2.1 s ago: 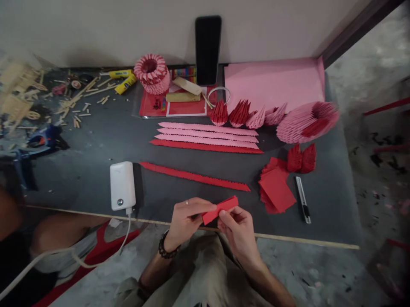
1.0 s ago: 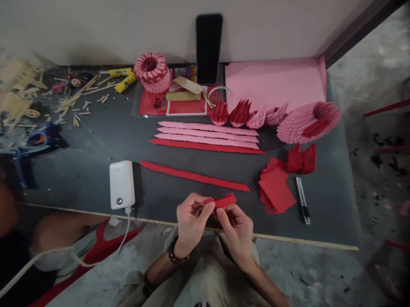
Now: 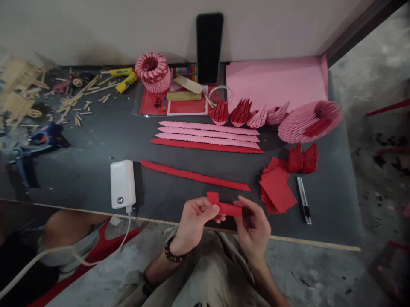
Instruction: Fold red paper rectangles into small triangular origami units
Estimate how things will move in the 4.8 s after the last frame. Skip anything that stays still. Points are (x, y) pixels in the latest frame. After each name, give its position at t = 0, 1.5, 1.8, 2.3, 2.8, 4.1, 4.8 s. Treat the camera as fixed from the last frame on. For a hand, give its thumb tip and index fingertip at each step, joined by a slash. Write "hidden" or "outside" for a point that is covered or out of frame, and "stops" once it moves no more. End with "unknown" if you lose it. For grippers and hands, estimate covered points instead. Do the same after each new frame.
red paper rectangle: (223, 207) (228, 211) (224, 216) (222, 208) (222, 206) (217, 212) (219, 209)
left hand: (220, 205)/(218, 214) (218, 212)/(223, 214) (215, 217)/(226, 216) (222, 210)/(216, 214) (217, 206)/(219, 213) (221, 206)/(222, 208) (226, 214)/(226, 210)
right hand: (235, 214)/(236, 201) (228, 211)/(229, 207) (230, 216)/(228, 215) (234, 225)/(232, 205) (230, 209)/(229, 213) (229, 221)/(220, 217) (231, 212)/(231, 216)

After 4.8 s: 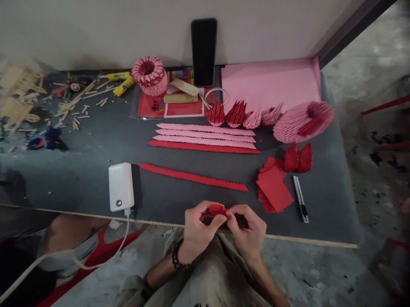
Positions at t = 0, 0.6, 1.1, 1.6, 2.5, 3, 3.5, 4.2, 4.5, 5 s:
left hand: (224, 215)/(223, 210) (224, 217)/(226, 215) (220, 213)/(222, 220) (222, 222)/(222, 224) (217, 210)/(220, 208) (217, 209)/(221, 212) (216, 210)/(220, 212) (219, 214)/(220, 212) (221, 216)/(223, 215) (220, 214)/(219, 212)
right hand: (228, 212)/(228, 216) (229, 212)/(227, 213) (228, 216)/(227, 216) (225, 228)/(225, 225) (221, 218)/(222, 217) (224, 225)/(221, 218) (223, 224)/(220, 217) (227, 214)/(225, 209) (226, 210)/(225, 214) (225, 210)/(224, 208)

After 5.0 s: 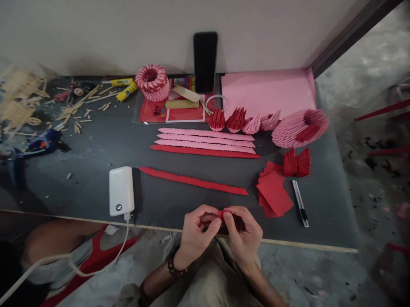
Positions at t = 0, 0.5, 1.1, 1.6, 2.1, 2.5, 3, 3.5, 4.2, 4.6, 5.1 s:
red paper rectangle: (221, 215) (221, 215) (224, 217) (227, 216) (224, 223) (227, 227) (234, 223) (239, 220) (243, 208) stops
long strip of red origami units: (194, 182) (194, 182) (194, 182) (194, 182) (194, 182) (194, 182) (194, 182) (194, 182) (188, 187) stops
left hand: (222, 218)/(221, 216) (219, 215)/(221, 215) (223, 219)/(225, 216) (225, 218)/(228, 217) (226, 227)/(227, 222) (218, 225)/(227, 226) (218, 227)/(233, 229) (236, 199)/(245, 186) (235, 204)/(242, 203) stops
right hand: (226, 215)/(225, 212) (227, 224)/(220, 220) (229, 220)/(229, 217) (230, 220)/(230, 217) unknown

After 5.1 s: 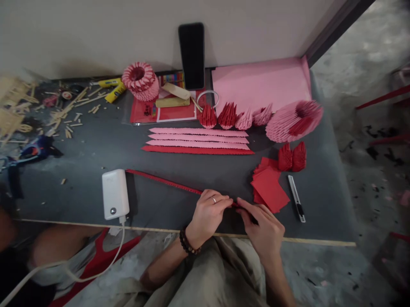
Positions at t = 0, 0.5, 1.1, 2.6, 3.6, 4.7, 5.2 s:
long strip of red origami units: (183, 188) (182, 187) (198, 166) (197, 157) stops
left hand: (229, 201)/(236, 202) (222, 200)/(233, 195) (187, 184)/(190, 164) (198, 37)/(189, 50) (169, 49)/(178, 47) (211, 232)/(223, 238) unknown
right hand: (244, 208)/(236, 200) (243, 203)/(241, 197) (242, 169)/(244, 165) (241, 162)/(245, 163) (243, 159)/(250, 161) (257, 203)/(261, 186) (266, 202)/(263, 195)

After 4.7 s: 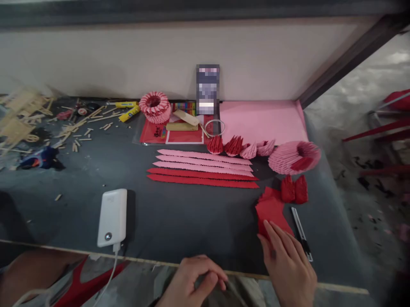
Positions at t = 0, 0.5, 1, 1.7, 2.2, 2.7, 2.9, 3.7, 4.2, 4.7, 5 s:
red paper rectangle: (272, 215) (274, 220) (256, 234) (218, 237) (219, 236) (221, 234) (218, 234) (224, 244) (217, 249) stops
right hand: (265, 238)/(270, 220) (274, 238)/(271, 230) (264, 263)/(263, 251) (231, 245)/(231, 247) (228, 237)/(235, 227) (230, 234)/(239, 222) (230, 233)/(239, 219) (215, 247)/(232, 220) (216, 254)/(216, 255) (215, 249)/(215, 257) (212, 253)/(210, 252)

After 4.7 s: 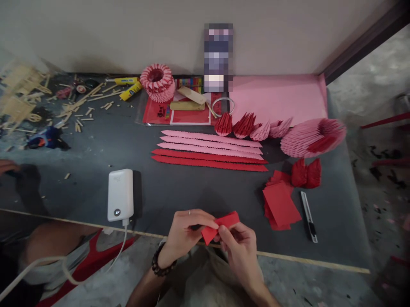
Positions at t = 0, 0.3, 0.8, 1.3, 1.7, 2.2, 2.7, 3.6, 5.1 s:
red paper rectangle: (220, 227) (222, 225) (222, 219) (220, 218) (225, 218) (225, 222) (228, 227) (223, 219) (230, 244)
left hand: (214, 224)/(219, 225) (215, 225)/(214, 227) (214, 219)/(211, 222) (213, 216)/(207, 211) (217, 218)/(211, 210) (222, 220)/(219, 231) (228, 231)/(223, 239) (220, 224)/(222, 227) (222, 241)/(227, 224)
right hand: (220, 227)/(219, 233) (217, 230)/(215, 229) (219, 224)/(219, 232) (220, 224)/(219, 232) (225, 223)/(225, 232) (225, 232)/(228, 225) (236, 232)/(233, 233) (229, 222)/(227, 220) (234, 241)/(232, 246)

